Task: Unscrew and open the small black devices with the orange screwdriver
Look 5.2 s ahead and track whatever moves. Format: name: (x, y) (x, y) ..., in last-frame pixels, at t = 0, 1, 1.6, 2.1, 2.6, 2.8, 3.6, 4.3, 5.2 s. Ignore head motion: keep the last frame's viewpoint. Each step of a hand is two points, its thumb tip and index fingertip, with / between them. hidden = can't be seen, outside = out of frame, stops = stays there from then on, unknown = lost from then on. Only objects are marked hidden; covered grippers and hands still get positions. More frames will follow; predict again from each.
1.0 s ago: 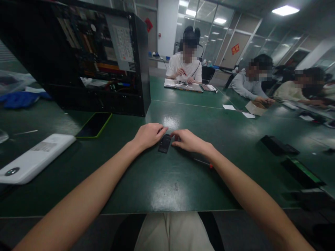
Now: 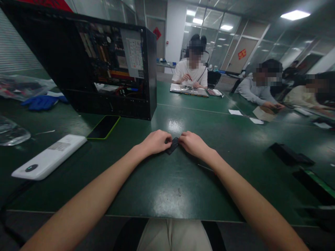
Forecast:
flat black device cover: (173, 145) (182, 136) (311, 152) (313, 180) (315, 181) (316, 182) (306, 175) (308, 175) (306, 178)
small black device with green circuit board: (285, 155) (285, 155) (285, 155) (285, 155) (285, 155) (285, 155) (285, 155) (285, 155) (277, 149)
flat black device cover: (286, 151) (286, 151) (286, 151) (286, 151) (286, 151) (286, 151) (286, 151) (286, 151) (278, 146)
left hand: (171, 144)/(171, 144) (180, 138)/(181, 140) (178, 138)/(181, 138) (178, 137)/(181, 139) (177, 137)/(180, 139) (177, 137)/(180, 139) (179, 137)/(180, 139) (179, 136)/(181, 138) (176, 130)/(179, 132)
right hand: (180, 142)/(180, 145) (184, 142)/(180, 132) (297, 152)/(300, 148) (317, 180)/(317, 177) (314, 181)/(315, 177) (313, 180)/(313, 177) (315, 186)/(311, 173) (301, 187)/(309, 175) (278, 151)/(286, 151)

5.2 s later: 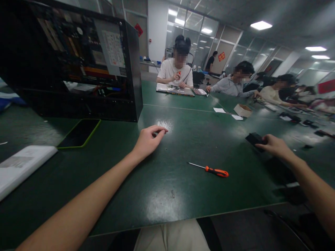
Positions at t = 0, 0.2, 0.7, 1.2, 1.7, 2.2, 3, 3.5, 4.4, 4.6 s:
orange-handled screwdriver: (212, 170) (212, 170) (212, 170) (212, 171) (215, 137) (194, 126) (197, 128) (194, 130) (193, 133) (193, 134)
small black device with green circuit board: (256, 142) (235, 137) (179, 151) (182, 152) (180, 155) stops
flat black device cover: (256, 139) (235, 133) (179, 148) (183, 149) (181, 152) (182, 153) stops
left hand: (165, 131)/(168, 133) (168, 132)/(170, 133) (179, 154)/(180, 142) (182, 155)/(182, 147) (179, 158)/(181, 149) (185, 160)/(184, 151) stops
right hand: (256, 143)/(262, 142) (236, 141)/(240, 137) (182, 159)/(183, 153) (215, 174)/(213, 167) (217, 135)/(218, 134) (183, 121)/(190, 123) (188, 126)/(195, 128) (185, 127)/(192, 129) (186, 135)/(186, 135) (191, 135)/(183, 136)

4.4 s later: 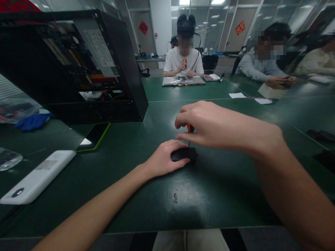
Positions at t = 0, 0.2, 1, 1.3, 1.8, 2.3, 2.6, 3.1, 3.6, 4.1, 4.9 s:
orange-handled screwdriver: (190, 129) (190, 130) (190, 131) (192, 130) (194, 132) (194, 130) (195, 131) (195, 127) (187, 138) stops
left hand: (189, 160)/(190, 148) (189, 160)/(190, 149) (189, 160)/(189, 149) (188, 162)/(189, 148) (185, 161)/(187, 148) (183, 161)/(186, 149) (181, 161)/(183, 149) stops
right hand: (182, 133)/(183, 132) (188, 132)/(179, 133) (190, 136)/(184, 138) (193, 132)/(186, 136) (188, 137)/(186, 133) (191, 132)/(193, 133) (190, 139)/(187, 134) (189, 133)/(189, 129) (185, 138)/(187, 143) (187, 139)/(187, 145) (188, 141)/(190, 145)

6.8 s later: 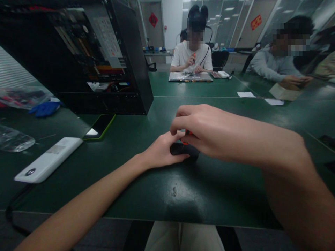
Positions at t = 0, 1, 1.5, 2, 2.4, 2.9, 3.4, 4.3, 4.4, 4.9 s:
orange-handled screwdriver: (188, 136) (185, 135) (185, 133) (184, 137) (191, 134) (219, 129) (220, 131) (219, 134) stops
left hand: (187, 155)/(189, 140) (184, 158)/(189, 142) (185, 158)/(188, 144) (188, 157)/(190, 142) (193, 156)/(192, 147) (186, 157)/(188, 145) (190, 156)/(192, 144) stops
right hand: (187, 137)/(183, 141) (182, 140)/(177, 141) (181, 135)/(183, 138) (184, 138)/(176, 140) (188, 134)/(193, 140) (220, 131)/(217, 132) (221, 133)/(218, 133) (212, 132)/(214, 137) (213, 133)/(215, 138) (216, 135)/(215, 139)

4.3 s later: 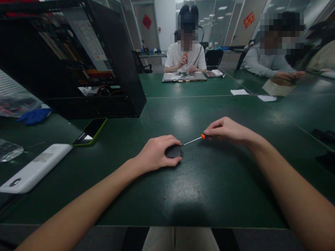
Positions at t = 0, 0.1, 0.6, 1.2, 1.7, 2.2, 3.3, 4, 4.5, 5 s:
orange-handled screwdriver: (208, 134) (208, 134) (209, 135) (194, 150) (195, 147) (189, 149) (188, 151) (190, 149) (191, 148) (194, 140)
small black device with green circuit board: (173, 152) (173, 151) (173, 150) (173, 152) (169, 152) (169, 151) (168, 150) stops
flat black device cover: (173, 150) (173, 149) (173, 148) (173, 151) (169, 150) (169, 149) (167, 147) (167, 147) (166, 136) (160, 136)
left hand: (179, 159)/(181, 147) (180, 158)/(180, 147) (180, 158)/(180, 147) (180, 159)/(180, 147) (175, 161)/(178, 146) (174, 158)/(178, 146) (166, 158)/(170, 145) (163, 157)/(167, 144) (162, 144)/(167, 136) (159, 128)/(158, 133)
right hand: (202, 132)/(204, 137) (202, 133)/(205, 138) (204, 136)/(205, 140) (189, 155)/(191, 156) (188, 152)/(193, 155) (181, 154)/(186, 157) (181, 155)/(186, 158) (184, 154)/(189, 155) (185, 153)/(188, 153) (188, 144)/(192, 144)

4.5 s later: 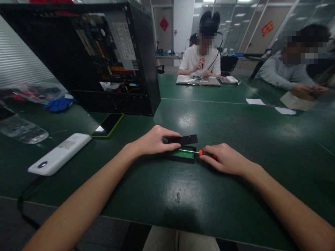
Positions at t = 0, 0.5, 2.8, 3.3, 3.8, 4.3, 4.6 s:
orange-handled screwdriver: (206, 154) (210, 147) (208, 151) (208, 151) hidden hidden hidden
small black device with green circuit board: (182, 154) (182, 154) (332, 157) outside stops
flat black device cover: (183, 139) (175, 139) (176, 143) (176, 143) (174, 143) (175, 142) (177, 139)
left hand: (180, 147)/(183, 139) (176, 130)/(173, 135) (172, 133)/(172, 135) (169, 134)/(171, 135) (172, 138)/(175, 139) (173, 138)/(173, 140) (177, 146)/(180, 139)
right hand: (200, 159)/(202, 159) (204, 150)/(206, 151) (323, 149)/outside (194, 142)/(195, 142) (182, 146)/(180, 148) (182, 144)/(181, 147) (187, 137)/(187, 140)

